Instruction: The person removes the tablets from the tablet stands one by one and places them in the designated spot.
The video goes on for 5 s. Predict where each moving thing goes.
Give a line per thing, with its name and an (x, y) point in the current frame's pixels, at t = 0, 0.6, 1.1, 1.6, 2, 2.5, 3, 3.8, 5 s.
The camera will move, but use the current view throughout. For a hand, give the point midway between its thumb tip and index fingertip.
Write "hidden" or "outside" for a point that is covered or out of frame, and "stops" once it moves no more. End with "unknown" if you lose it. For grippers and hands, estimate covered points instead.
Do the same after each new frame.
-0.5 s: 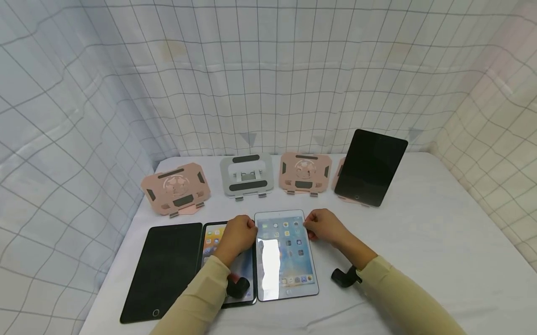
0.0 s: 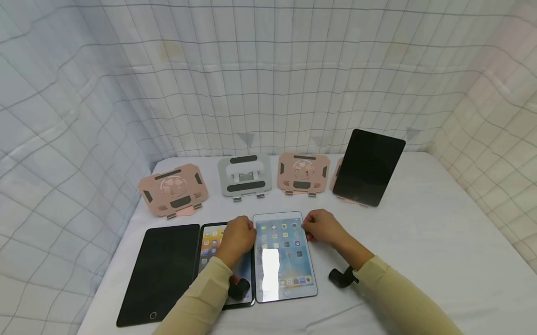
left hand: (245, 230) (245, 231) (248, 229) (268, 205) (287, 183) (314, 164) (332, 151) (336, 148) (336, 155)
right hand: (294, 227) (293, 227) (301, 221) (333, 213) (360, 208) (382, 188) (393, 165) (386, 159) (388, 165)

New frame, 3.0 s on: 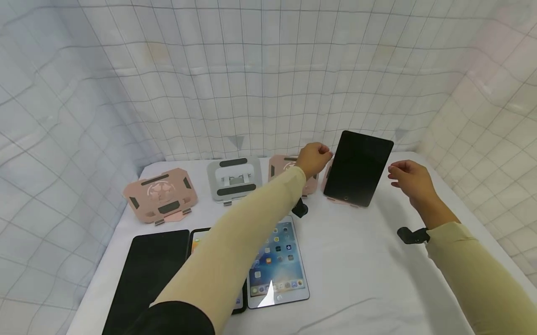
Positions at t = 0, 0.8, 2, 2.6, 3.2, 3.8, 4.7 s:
black tablet with dark screen: (358, 168) (358, 168) (360, 172) (352, 180) (347, 192) (340, 206) (334, 229)
left hand: (323, 152) (326, 150) (326, 156) (319, 164) (311, 177) (305, 190) (297, 213)
right hand: (382, 166) (376, 160) (377, 166) (372, 171) (366, 180) (360, 190) (347, 207)

